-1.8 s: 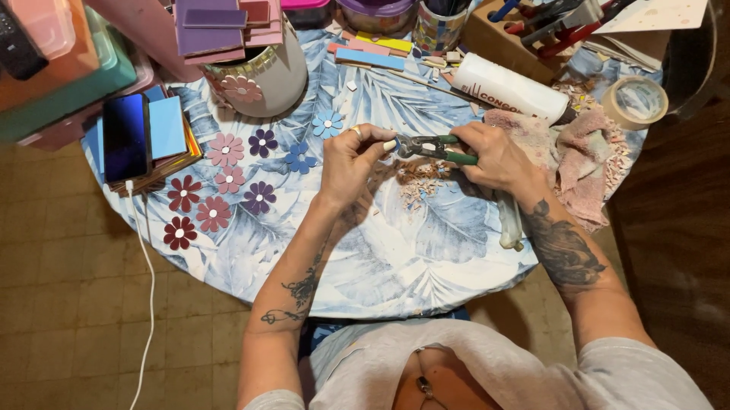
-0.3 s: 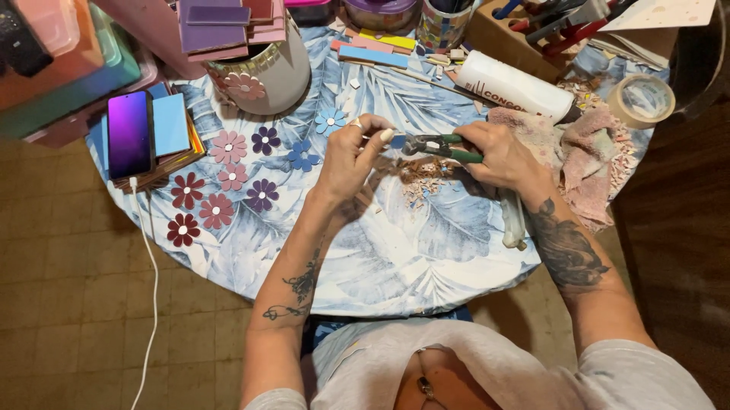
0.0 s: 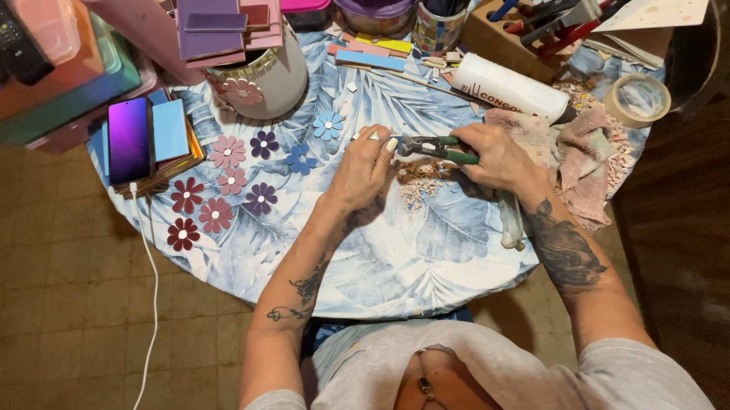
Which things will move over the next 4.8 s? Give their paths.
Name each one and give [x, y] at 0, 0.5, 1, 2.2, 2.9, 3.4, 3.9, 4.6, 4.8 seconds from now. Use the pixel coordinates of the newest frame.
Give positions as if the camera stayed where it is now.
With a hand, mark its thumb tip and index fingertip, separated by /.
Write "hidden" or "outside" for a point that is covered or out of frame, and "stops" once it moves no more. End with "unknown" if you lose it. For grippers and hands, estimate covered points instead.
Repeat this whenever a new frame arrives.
green-handled tile nippers: [435, 147] [435, 147] [433, 149] [432, 154] [434, 155] [432, 156] [445, 132] [437, 149] [435, 153]
small blue tile petal: [396, 140] [395, 142] [396, 145] [394, 155] [394, 158] [393, 158] [400, 158] [419, 170] [418, 171]
left hand: [390, 141]/[390, 153] [387, 142]/[390, 155] [389, 146]/[388, 156] [389, 158]/[388, 163] [387, 161]/[389, 164] [387, 160]/[392, 163] [395, 158]/[392, 169] [416, 163]/[403, 183] [414, 156]/[404, 177]
right hand: [450, 155]/[449, 140] [452, 153]/[452, 139] [448, 155]/[449, 135] [451, 164]/[444, 139] [449, 158]/[454, 151] [446, 161]/[445, 147] [446, 158]/[444, 133] [424, 172]/[426, 145] [423, 172]/[422, 148]

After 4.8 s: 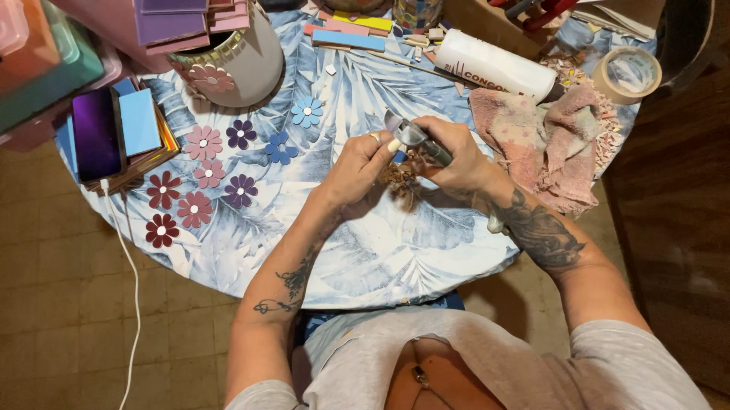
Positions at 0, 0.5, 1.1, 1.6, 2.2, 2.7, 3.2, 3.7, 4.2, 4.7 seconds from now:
small blue tile petal: [399, 156] [405, 155] [368, 125] [370, 129] [372, 131] [385, 118] [370, 131] stops
left hand: [395, 140]/[386, 164] [396, 138]/[391, 165] [358, 121]/[361, 143] [359, 123]/[358, 145] [364, 127]/[365, 145] [345, 116]/[362, 137] [362, 130]/[366, 140] [363, 128]/[368, 140] stops
right hand: [405, 157]/[402, 132] [397, 164]/[408, 130] [438, 142]/[428, 120] [436, 147]/[427, 123] [432, 141]/[429, 126] [444, 143]/[432, 124] [436, 149]/[426, 131] [437, 147]/[429, 129] stops

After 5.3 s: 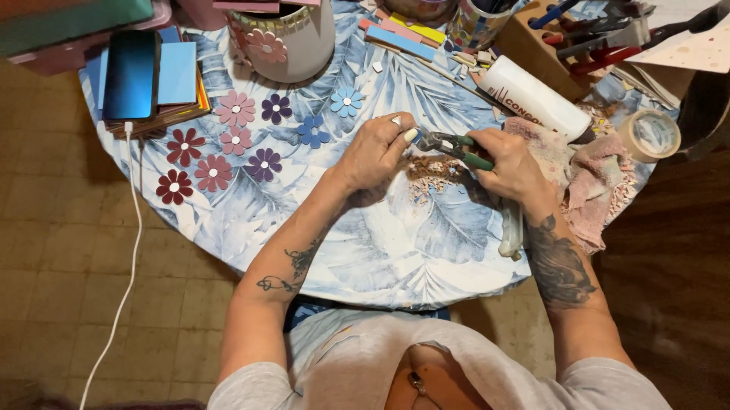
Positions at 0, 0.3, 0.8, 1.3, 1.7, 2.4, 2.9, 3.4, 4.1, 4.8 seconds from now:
green-handled tile nippers: [454, 146] [453, 148] [453, 152] [450, 156] [452, 158] [454, 159] [476, 126] [479, 121] [469, 125] [460, 131]
small blue tile petal: [416, 136] [416, 140] [415, 147] [411, 152] [411, 154] [413, 155] [408, 113] stops
left hand: [412, 132]/[411, 142] [413, 136]/[412, 145] [410, 140]/[415, 146] [408, 144]/[410, 151] [408, 147]/[407, 156] [409, 148]/[406, 158] [402, 114]/[400, 104] [411, 124]/[411, 98] [404, 114]/[409, 100] [404, 115]/[403, 103]
right hand: [469, 161]/[465, 140] [469, 161]/[465, 142] [466, 162]/[465, 147] [463, 164]/[461, 150] [464, 166]/[460, 151] [465, 164]/[466, 157] [476, 145]/[476, 123] [479, 139]/[478, 118] [478, 146]/[473, 120] [478, 155]/[471, 123]

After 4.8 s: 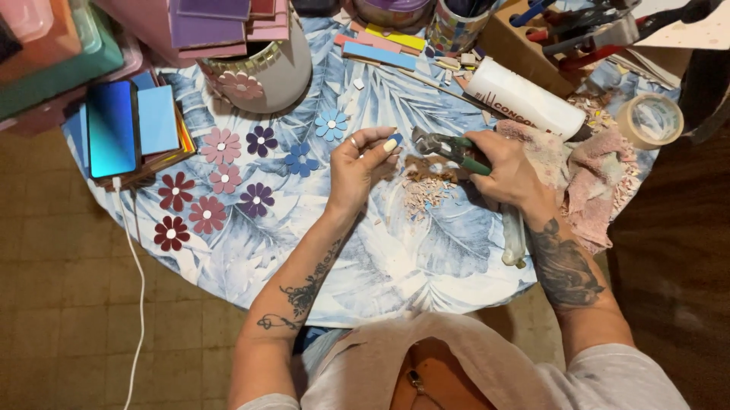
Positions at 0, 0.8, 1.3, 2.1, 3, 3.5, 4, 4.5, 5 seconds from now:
green-handled tile nippers: [451, 148] [443, 154] [443, 155] [443, 153] [443, 154] [446, 144] [444, 145] [446, 151] [464, 171]
small blue tile petal: [396, 139] [405, 145] [406, 147] [408, 145] [410, 147] [396, 139] [383, 129] [382, 130] [385, 188]
left hand: [389, 145]/[388, 131] [397, 146]/[396, 133] [399, 149]/[398, 137] [400, 144]/[399, 132] [402, 150]/[400, 136] [393, 143]/[392, 132] [388, 142]/[383, 125] [385, 141]/[377, 126] [369, 189]/[371, 184]
right hand: [472, 171]/[460, 139] [469, 171]/[459, 142] [462, 163]/[458, 146] [458, 163]/[458, 146] [461, 159]/[460, 152] [467, 154]/[467, 144] [465, 155]/[467, 140] [461, 172]/[467, 133] [444, 202]/[462, 143]

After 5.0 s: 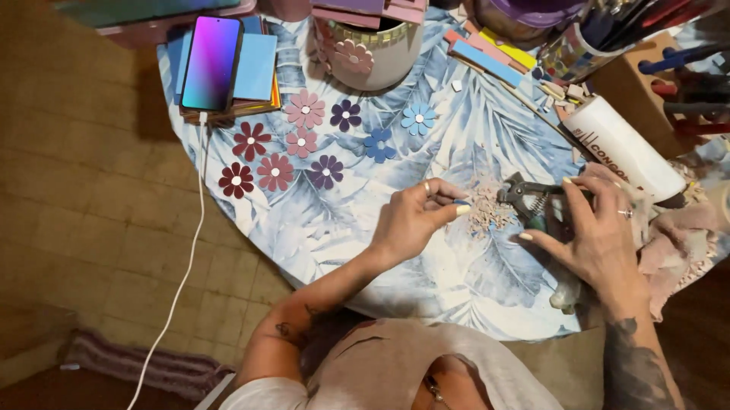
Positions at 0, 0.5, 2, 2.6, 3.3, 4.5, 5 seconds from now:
green-handled tile nippers: [538, 203] [548, 211] [548, 211] [548, 211] [548, 211] [661, 194] [522, 270]
small blue tile petal: [461, 204] [415, 198] [389, 151] stops
small white tile piece: [456, 85] [456, 85] [456, 85] [456, 85] hidden hidden [493, 157]
left hand: [462, 209]/[462, 203] [414, 201]/[415, 190] [362, 178]/[355, 161] [377, 189]/[371, 176] [434, 236]/[441, 219] [479, 262]/[486, 263] [490, 195]/[499, 187]
right hand: [526, 236]/[566, 181] [423, 204]/[418, 196] [396, 148]/[398, 140] [406, 148]/[409, 139] [482, 131]/[481, 123] [682, 281]/[671, 283] [521, 308]/[532, 300]

